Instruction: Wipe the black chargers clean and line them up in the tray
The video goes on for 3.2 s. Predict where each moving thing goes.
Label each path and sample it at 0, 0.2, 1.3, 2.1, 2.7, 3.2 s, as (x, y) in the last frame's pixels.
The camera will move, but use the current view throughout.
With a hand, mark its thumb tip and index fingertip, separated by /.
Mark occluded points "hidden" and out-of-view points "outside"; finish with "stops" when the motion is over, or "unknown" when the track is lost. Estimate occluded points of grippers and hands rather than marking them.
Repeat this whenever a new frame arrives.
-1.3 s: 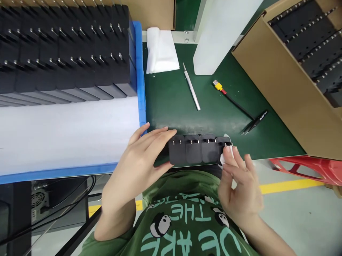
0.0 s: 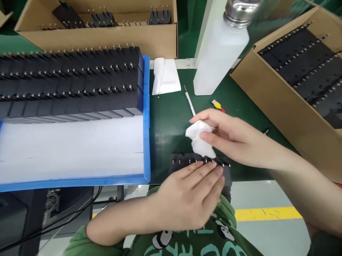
white wiping cloth: (201, 138) (178, 147) (213, 141) (209, 149) (246, 165) (234, 162)
single black charger: (223, 173) (220, 172) (221, 169) (222, 172) (221, 168) (219, 164)
left hand: (218, 193)/(221, 177) (218, 190)/(222, 176) (215, 184)/(220, 178) (216, 184)/(219, 178) (214, 184)/(219, 177) (212, 182)/(219, 178)
right hand: (201, 134)/(194, 127) (177, 145)/(171, 149) (206, 147)/(216, 150) (212, 154)/(225, 153) (228, 158)/(240, 154) (242, 187)/(231, 168)

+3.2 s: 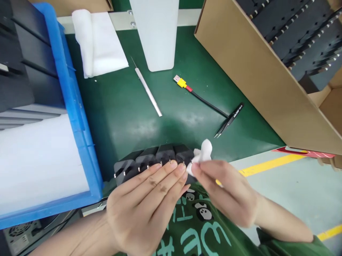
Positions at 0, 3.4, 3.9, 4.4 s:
three black chargers: (145, 166) (120, 254) (126, 247) (124, 239)
left hand: (175, 186)/(184, 178) (45, 238)/(146, 183) (63, 219)/(120, 193) (75, 211)/(117, 193)

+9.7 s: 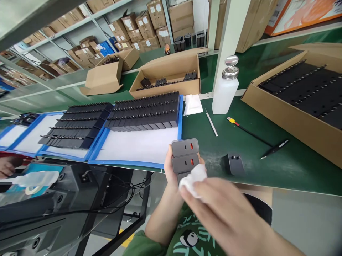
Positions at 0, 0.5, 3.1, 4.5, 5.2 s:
white wiping cloth: hidden (214, 151) (237, 135) (237, 135) (214, 140)
three black chargers: (186, 161) (181, 168) outside outside outside
single black charger: (235, 164) (235, 164) (235, 164) (235, 164) (190, 160)
left hand: (171, 144)/(192, 149) (167, 147)/(191, 152) (327, 170)/(332, 154) (249, 143)/(238, 122) (172, 151)/(196, 150)

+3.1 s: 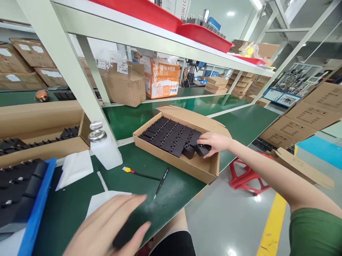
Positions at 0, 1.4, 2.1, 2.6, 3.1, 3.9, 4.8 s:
white wiping cloth: (104, 201) (104, 201) (92, 218) outside outside (104, 215) (95, 251)
single black charger: (124, 233) (124, 233) outside outside outside outside outside
left hand: (159, 206)/(160, 190) (107, 216)/(98, 193) outside outside outside/(79, 252) outside outside/(78, 240)
right hand: (203, 157)/(197, 145) (195, 147)/(203, 131) (96, 226)/(96, 221) outside outside outside/(70, 253) (111, 246)/(78, 249)

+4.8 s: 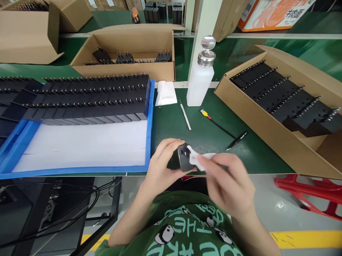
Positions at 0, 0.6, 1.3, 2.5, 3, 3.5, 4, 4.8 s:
white wiping cloth: (200, 159) (196, 150) stops
single black charger: (185, 158) (183, 159) (203, 173) (212, 206) (99, 24) hidden hidden hidden
left hand: (195, 167)/(187, 145) (195, 174)/(186, 143) (212, 184)/(203, 154) (225, 234)/(215, 176) (118, 28)/(117, 30) (160, 21)/(153, 13) (134, 124)/(120, 89) (129, 116)/(124, 101)
right hand: (209, 163)/(196, 151) (215, 163)/(208, 151) (190, 187)/(212, 162) outside/(238, 187) unknown

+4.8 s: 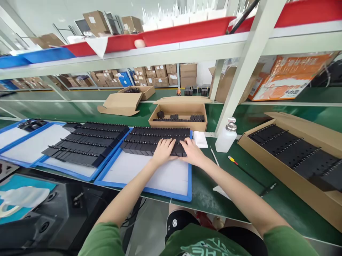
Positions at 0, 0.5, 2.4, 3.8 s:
white wiping cloth: (220, 191) (220, 191) (278, 233) (260, 227)
row of four black chargers: (177, 148) (184, 156) (228, 199) (229, 201)
left hand: (177, 153)/(176, 143) (185, 165)/(180, 154) (219, 207)/(216, 178) (220, 206)/(217, 178)
right hand: (178, 154)/(179, 143) (187, 169)/(188, 152) (270, 228)/(257, 199) (260, 231)/(248, 201)

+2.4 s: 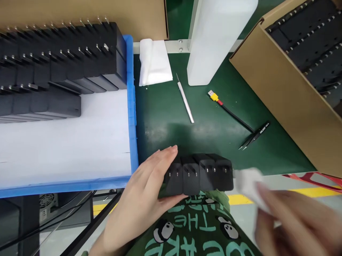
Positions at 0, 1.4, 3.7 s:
white wiping cloth: (250, 185) (229, 176) (191, 159)
left hand: (180, 187)/(176, 150) (184, 183)/(180, 148) (217, 203)/(227, 188)
right hand: (251, 205)/(253, 188) (236, 209)/(234, 196) (190, 162)/(195, 171)

